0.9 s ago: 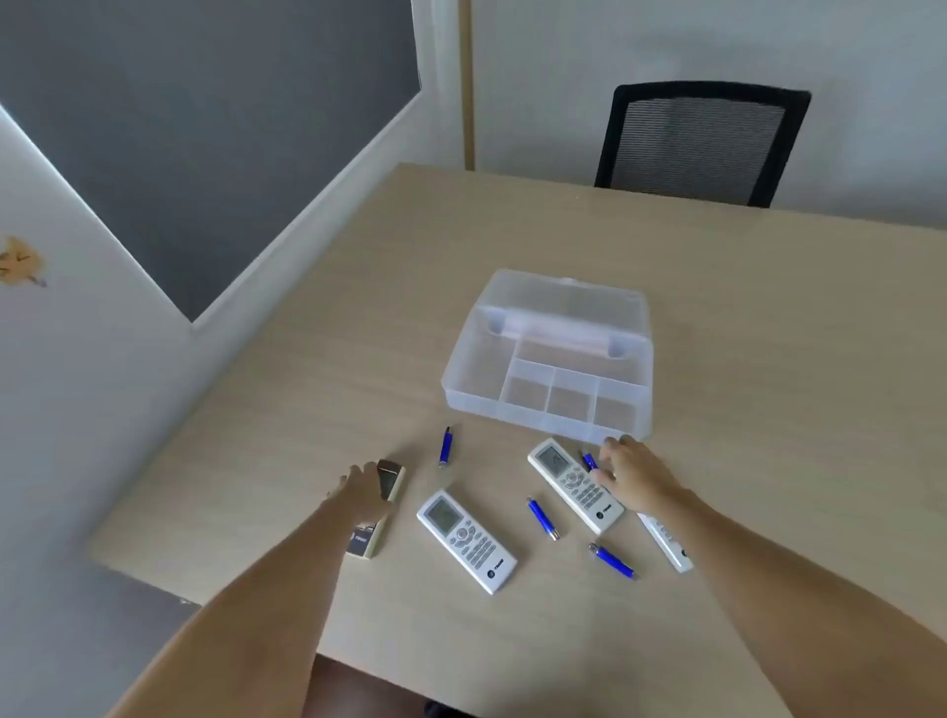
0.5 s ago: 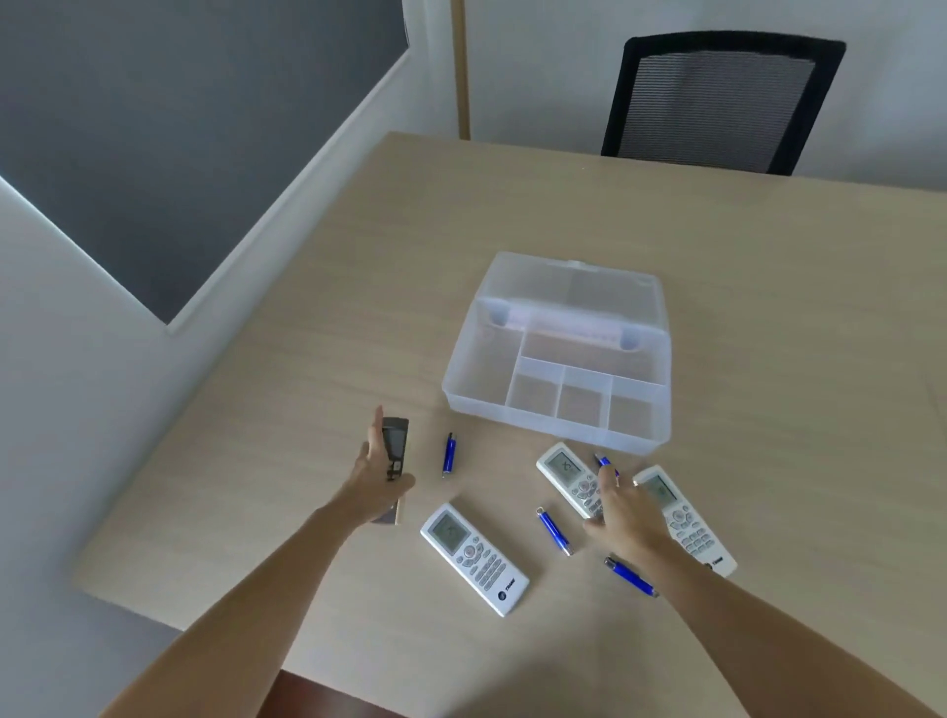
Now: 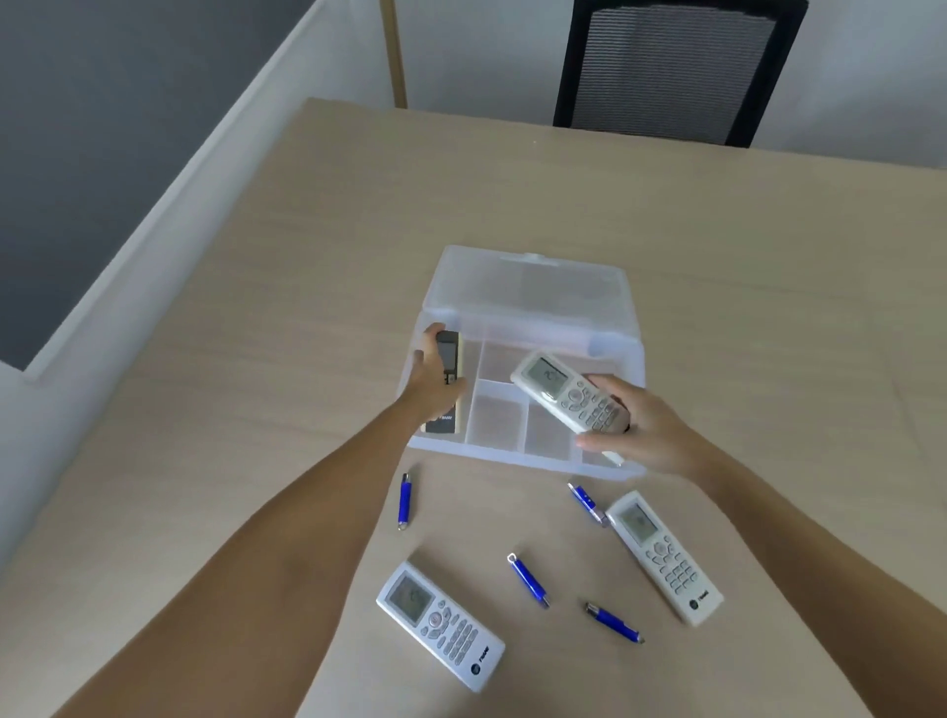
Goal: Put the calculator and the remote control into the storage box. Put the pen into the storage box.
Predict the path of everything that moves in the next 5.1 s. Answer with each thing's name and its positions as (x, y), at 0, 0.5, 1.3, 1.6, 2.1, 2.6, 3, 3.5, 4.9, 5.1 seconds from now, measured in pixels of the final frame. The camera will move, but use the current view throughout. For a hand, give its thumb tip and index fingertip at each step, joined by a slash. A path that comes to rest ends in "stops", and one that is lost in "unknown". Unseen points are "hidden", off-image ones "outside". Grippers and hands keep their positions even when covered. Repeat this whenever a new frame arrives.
black calculator: (442, 382) (456, 409) (465, 407) stops
white remote control: (571, 403) (538, 371) (533, 383) (533, 383) (533, 383) hidden hidden hidden hidden hidden
white remote control: (440, 625) (440, 625) (440, 625) (447, 627) (466, 389) (481, 369) (476, 349) (535, 374) stops
white remote control: (664, 557) (664, 557) (664, 557) (659, 556) (696, 403) (564, 374) (550, 377) hidden hidden hidden
blue pen: (404, 502) (404, 502) (404, 502) (404, 502) (404, 502) (404, 502) (404, 502) (404, 502) (530, 577) (539, 515)
blue pen: (528, 579) (528, 579) (528, 579) (528, 579) (528, 579) (528, 579) (528, 579) (528, 579) (533, 584) (549, 506)
blue pen: (587, 503) (587, 503) (587, 503) (587, 503) (587, 503) (587, 503) (587, 503) (587, 503) (609, 613) (626, 568)
blue pen: (614, 622) (614, 622) (614, 622) (614, 622) (614, 622) (614, 622) (614, 622) (614, 622) (610, 620) (625, 574)
left hand: (457, 382)/(445, 327) (479, 372)/(460, 366) (455, 608)/(459, 557) (429, 640)/(458, 586) (478, 410)/(466, 397) (486, 380)/(486, 382) (491, 362)/(479, 353) (544, 360)/(551, 354) (511, 601)/(508, 573) (529, 511)/(527, 506)
right hand: (578, 448)/(571, 389) (543, 388)/(533, 354) (662, 517)/(675, 515) (655, 601)/(683, 550) (684, 432)/(704, 414) (576, 392)/(572, 358) (625, 364)/(626, 335) (640, 411)/(630, 415) (613, 632)/(614, 634) (630, 583)/(645, 597)

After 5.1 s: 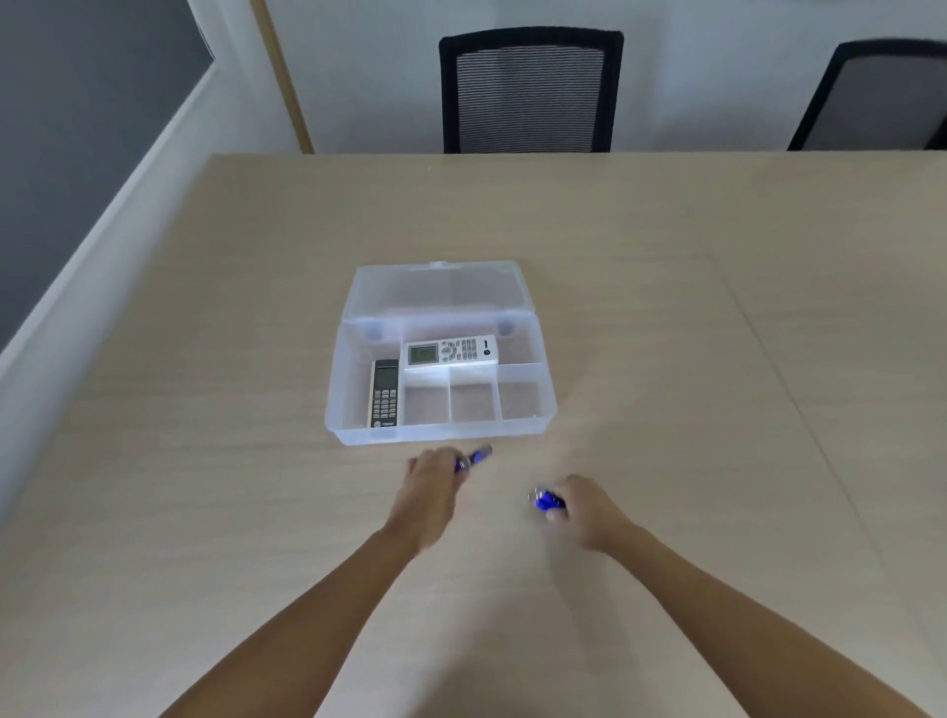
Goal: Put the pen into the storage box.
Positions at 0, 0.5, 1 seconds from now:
blue pen: (465, 463) (422, 390) (515, 369)
blue pen: (475, 457) (431, 388) (522, 371)
blue pen: (549, 496) (505, 400) hidden
blue pen: (550, 503) (507, 410) hidden
left hand: (459, 466)/(459, 464) (422, 405)/(425, 410) (515, 391)/(512, 393)
right hand: (555, 509)/(567, 516) (515, 407)/(511, 401) (538, 350)/(548, 352)

